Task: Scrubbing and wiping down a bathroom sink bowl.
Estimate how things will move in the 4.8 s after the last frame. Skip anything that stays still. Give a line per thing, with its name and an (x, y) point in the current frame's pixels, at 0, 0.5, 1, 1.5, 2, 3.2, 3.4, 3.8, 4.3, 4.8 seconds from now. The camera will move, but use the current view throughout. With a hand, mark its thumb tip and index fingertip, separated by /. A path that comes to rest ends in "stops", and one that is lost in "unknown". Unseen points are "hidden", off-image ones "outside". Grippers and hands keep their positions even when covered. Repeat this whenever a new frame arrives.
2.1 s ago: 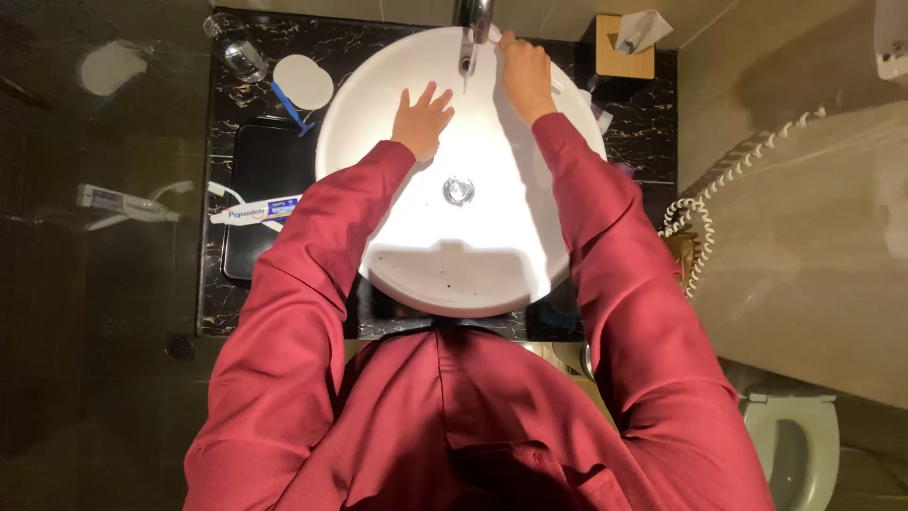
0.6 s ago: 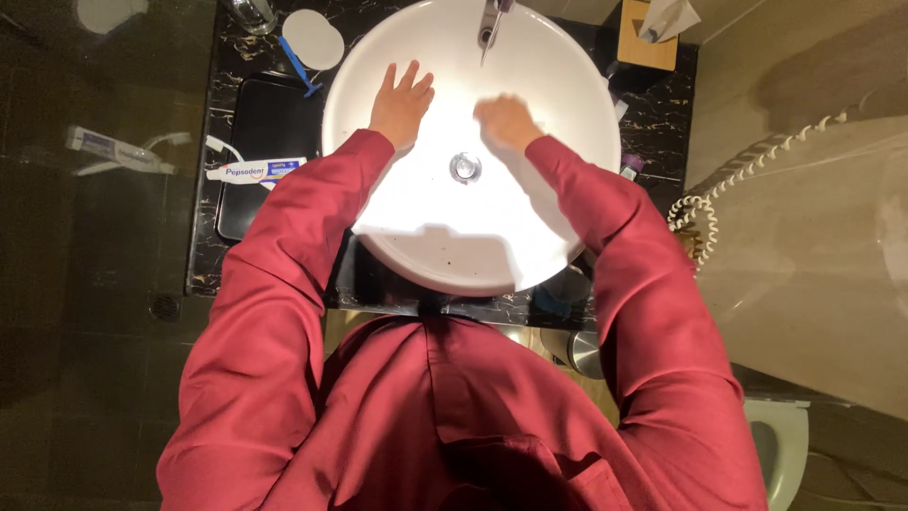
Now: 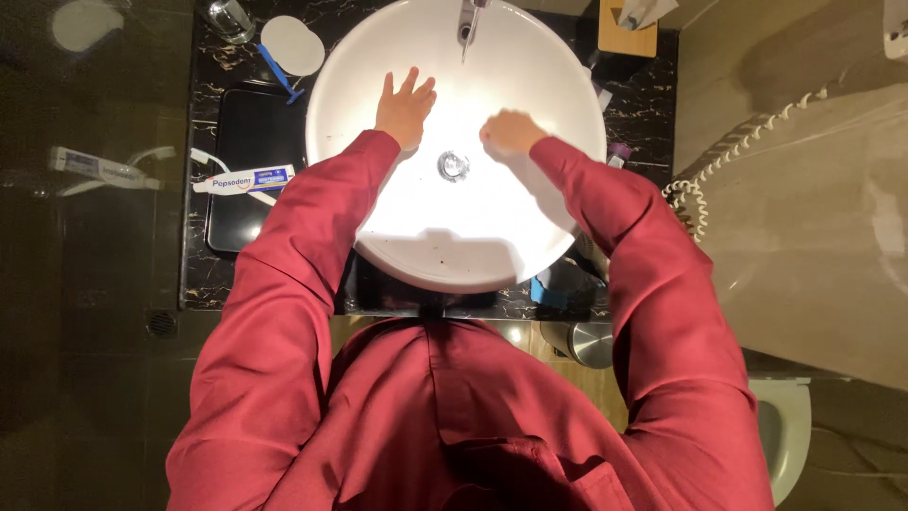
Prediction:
white toothbrush: (508, 133) (493, 132) (486, 131) (492, 120) (512, 105) (561, 141) (597, 84) (571, 127) (595, 139) (601, 144)
left hand: (416, 124)/(434, 89) (416, 123)/(436, 95) (430, 129)/(444, 92) (436, 129)/(448, 92) (434, 109)/(452, 70) (474, 135)/(497, 98) (483, 141)/(503, 103) (491, 151)/(510, 116) (504, 159)/(526, 126) (511, 167)/(535, 133)
right hand: (489, 135)/(484, 141) (478, 121)/(476, 124) (474, 125)/(468, 127) (473, 119)/(467, 123) (488, 104)/(487, 101) (532, 135)/(532, 142) (575, 74)/(575, 67) (545, 119)/(548, 120) (559, 133)/(573, 142) (562, 139)/(580, 149)

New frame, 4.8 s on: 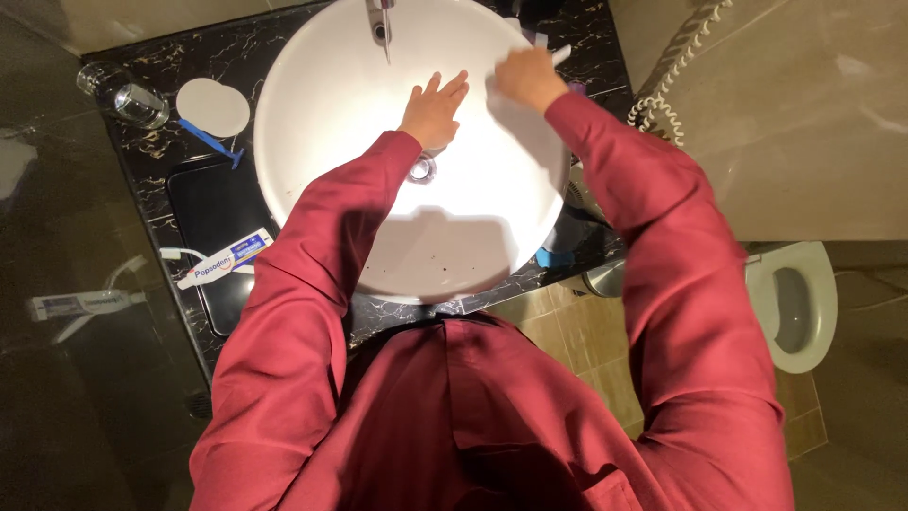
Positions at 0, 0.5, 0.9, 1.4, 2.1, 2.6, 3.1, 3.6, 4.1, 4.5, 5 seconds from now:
white toothbrush: (533, 70) (542, 64) (539, 117) (530, 85) (537, 84) (534, 88) (535, 66) (532, 67) (527, 76) (507, 82) (449, 11)
left hand: (453, 127)/(464, 83) (461, 130)/(473, 86) (451, 133)/(463, 91) (411, 69)/(398, 26) (482, 86)/(484, 92) (459, 120)/(454, 73) (487, 149)/(477, 109) (504, 188)/(500, 146) (478, 190)/(471, 149) (406, 137)/(402, 138) outside
right hand: (493, 79)/(515, 82) (515, 87)/(527, 87) (510, 138)/(525, 130) (496, 93)/(511, 91) (504, 82)/(517, 83) (514, 93)/(502, 88) (505, 76)/(504, 65) (507, 68)/(503, 70) (496, 86)/(499, 89) (475, 92)/(484, 97) unknown

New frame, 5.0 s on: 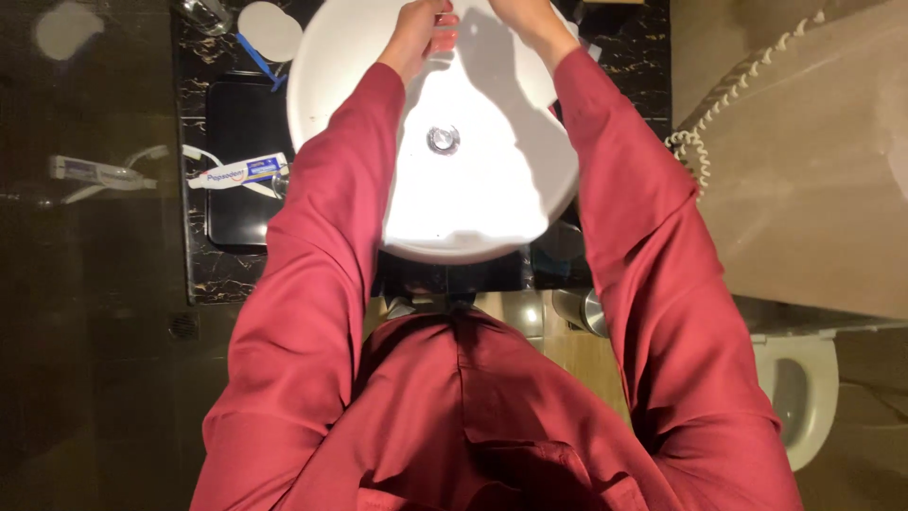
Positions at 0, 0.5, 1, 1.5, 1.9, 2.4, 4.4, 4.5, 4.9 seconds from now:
white toothbrush: (559, 49) outside outside outside outside outside hidden outside (440, 35)
left hand: (442, 3)/(453, 12) outside outside outside outside outside outside outside (431, 7)/(439, 22)

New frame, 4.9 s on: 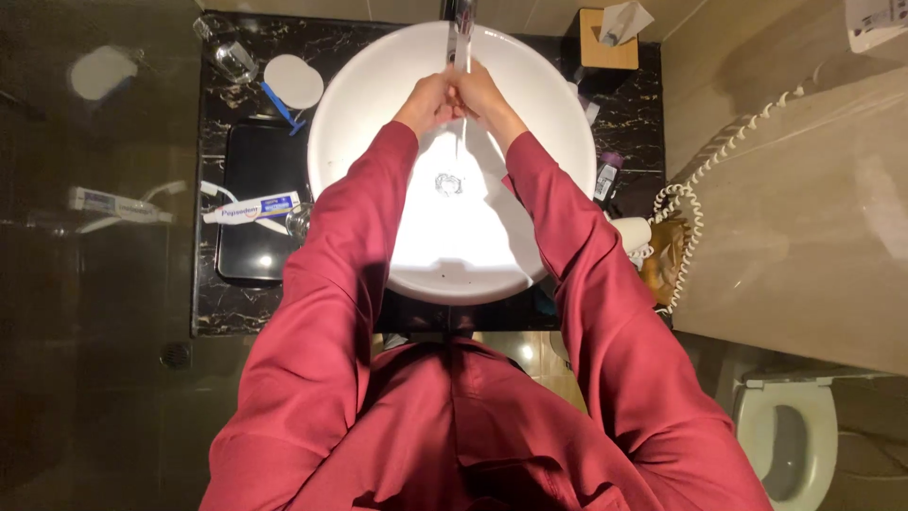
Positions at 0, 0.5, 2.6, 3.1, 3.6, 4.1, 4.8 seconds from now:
white toothbrush: (461, 97) (477, 152) (443, 148) (445, 145) (448, 143) (461, 96) (466, 147)
left hand: (453, 71)/(461, 85) (417, 101)/(424, 105) (454, 104)/(455, 109) (458, 95)/(463, 102) (468, 84)/(473, 95) (460, 65)/(469, 80) (379, 122)/(384, 118)
right hand: (448, 67)/(444, 65) (455, 149)/(451, 137) outside (726, 42)/(718, 48) unknown

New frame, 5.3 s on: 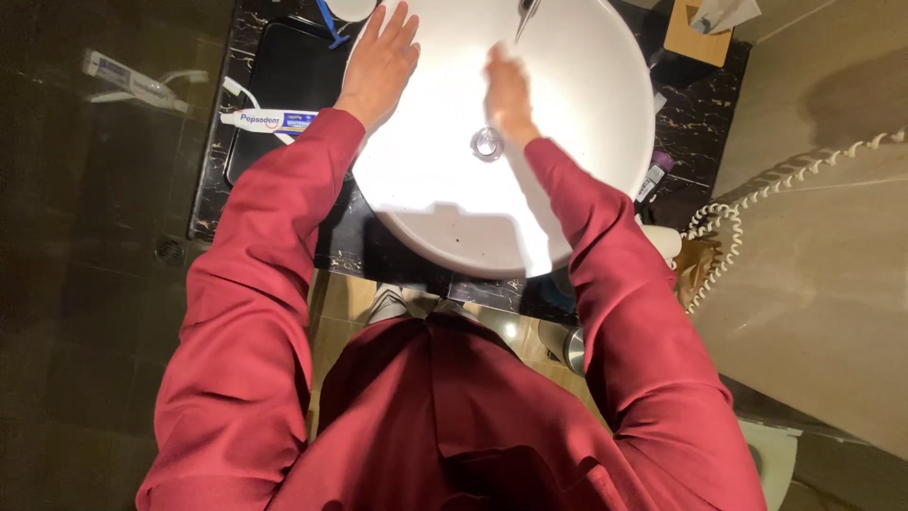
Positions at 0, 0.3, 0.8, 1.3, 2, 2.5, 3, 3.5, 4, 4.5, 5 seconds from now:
white toothbrush: (506, 85) (518, 85) (457, 70) (416, 127) (441, 86) (460, 109) (478, 89) (440, 145) (444, 158) (472, 136) (430, 120)
left hand: (395, 66)/(411, 41) (391, 69)/(407, 39) (386, 68)/(404, 36) (362, 39)/(376, 16) (348, 28)/(364, 18) (373, 38)/(379, 36) (376, 43)/(374, 54) (375, 48)/(371, 62) (367, 37)/(362, 55) (355, 35)/(356, 56) (350, 41)/(354, 49)
right hand: (493, 71)/(495, 58) (491, 65)/(492, 57) (446, 50)/(447, 40) (396, 100)/(398, 107) (426, 70)/(421, 83) (438, 91)/(447, 108) (469, 68)/(466, 80) (417, 139)/(430, 149) (427, 157)/(434, 164) (456, 137)/(462, 145) (414, 105)/(418, 124)

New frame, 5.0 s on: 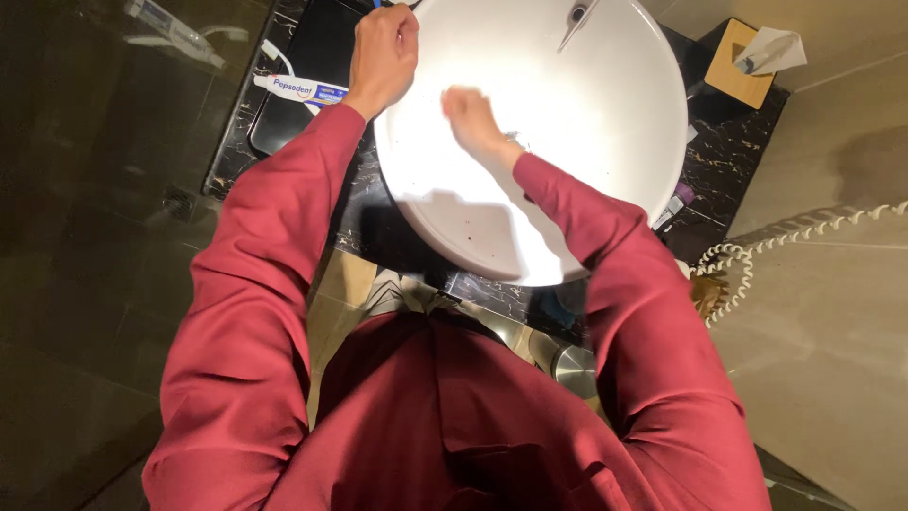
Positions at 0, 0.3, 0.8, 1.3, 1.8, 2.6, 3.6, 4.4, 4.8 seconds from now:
white toothbrush: (467, 114) (474, 103) (453, 115) (447, 121) (455, 146) (454, 133) (457, 70) (496, 154) (495, 159)
left hand: (407, 20)/(408, 28) (399, 34)/(411, 30) (403, 35)/(406, 22) (394, 33)/(400, 21) (381, 42)/(388, 18) (385, 61)/(390, 35) (387, 79)/(398, 58) stops
right hand: (453, 96)/(454, 116) (453, 90)/(458, 111) (431, 93)/(439, 114) (423, 88)/(432, 111) (426, 130)/(444, 148) (431, 121)/(444, 139) (442, 58)/(448, 75) (470, 153)/(486, 165) (470, 150)/(482, 163)

